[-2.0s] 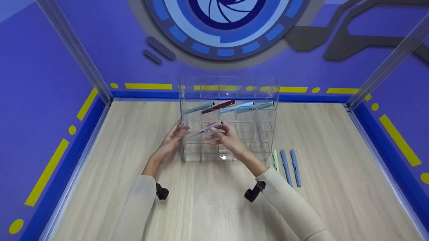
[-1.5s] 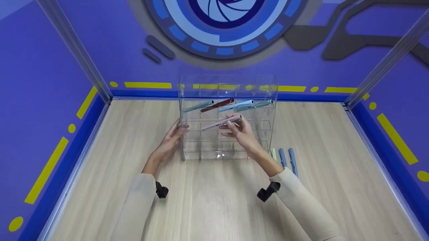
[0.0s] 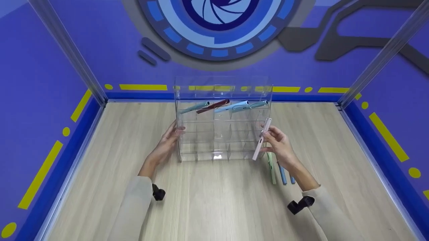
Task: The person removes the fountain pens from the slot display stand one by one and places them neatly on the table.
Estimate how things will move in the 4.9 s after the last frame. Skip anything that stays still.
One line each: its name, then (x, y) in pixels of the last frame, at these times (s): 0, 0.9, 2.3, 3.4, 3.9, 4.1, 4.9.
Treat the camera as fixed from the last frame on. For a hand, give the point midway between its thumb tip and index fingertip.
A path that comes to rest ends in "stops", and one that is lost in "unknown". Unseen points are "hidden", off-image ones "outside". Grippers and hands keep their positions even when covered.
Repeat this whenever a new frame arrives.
pale pink fountain pen: (262, 139) (273, 145) (298, 152) (298, 166) stops
right hand: (264, 133) (278, 139) (301, 147) (299, 161) (300, 160) (301, 157) (281, 133)

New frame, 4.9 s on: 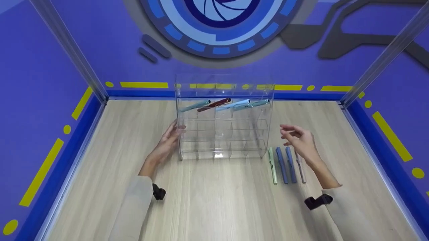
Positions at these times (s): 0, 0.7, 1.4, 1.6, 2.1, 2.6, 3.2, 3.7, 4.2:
teal green fountain pen: (251, 105) (251, 105) (252, 105) (252, 105) (257, 105) (266, 104) (273, 112) (283, 120) (290, 128)
right hand: (283, 132) (268, 108) (258, 104) (259, 104) (264, 105) (273, 104) (284, 107) (292, 112) (297, 120)

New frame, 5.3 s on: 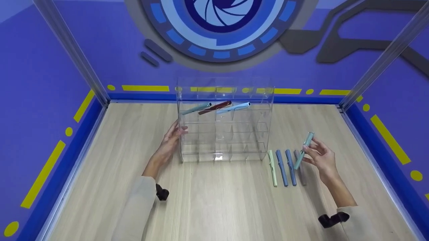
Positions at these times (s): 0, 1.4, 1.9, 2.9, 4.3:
teal green fountain pen: (304, 151) (309, 164) stops
right hand: (308, 145) (310, 157) (310, 161) (312, 161) (289, 134)

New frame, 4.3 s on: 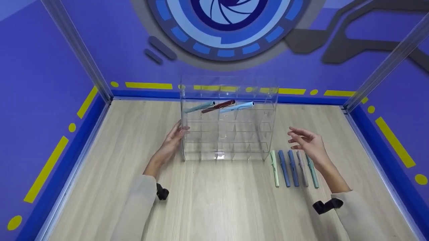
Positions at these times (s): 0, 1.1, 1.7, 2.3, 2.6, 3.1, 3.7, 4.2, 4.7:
light blue fountain pen: (237, 107) (237, 107) (237, 108) (240, 107) (245, 106) (257, 105) (264, 113) (271, 121) (275, 124)
right hand: (292, 135) (262, 114) (248, 109) (250, 108) (256, 106) (269, 105) (275, 110) (278, 113) (281, 115)

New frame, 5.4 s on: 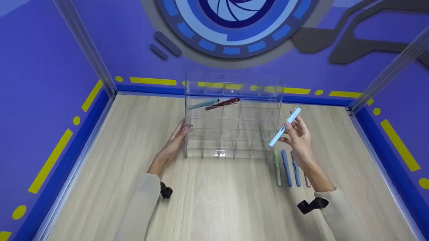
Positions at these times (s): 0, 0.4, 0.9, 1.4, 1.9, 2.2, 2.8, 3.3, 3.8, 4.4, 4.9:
light blue fountain pen: (285, 127) (291, 130) (299, 135) (302, 141) (306, 145) (309, 147) (313, 154) (318, 158) (318, 163) (320, 168) (326, 170)
right hand: (291, 120) (296, 124) (304, 131) (307, 136) (310, 141) (312, 143) (317, 148) (322, 153) (321, 158) (321, 164) (325, 166)

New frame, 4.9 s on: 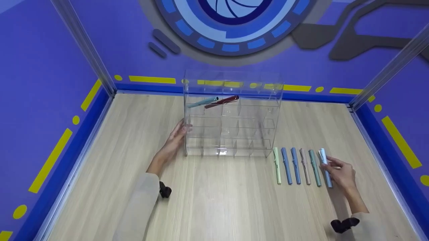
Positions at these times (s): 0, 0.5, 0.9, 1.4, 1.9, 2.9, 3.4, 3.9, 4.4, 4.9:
dark red fountain pen: (222, 102) (222, 102) (222, 102) (222, 102) (222, 102) (222, 102) (222, 102) (222, 102) (224, 102) (234, 101)
right hand: (325, 163) (324, 164) (325, 164) (326, 161) (307, 143) (261, 123) (249, 104) (232, 101) (231, 102) (240, 102)

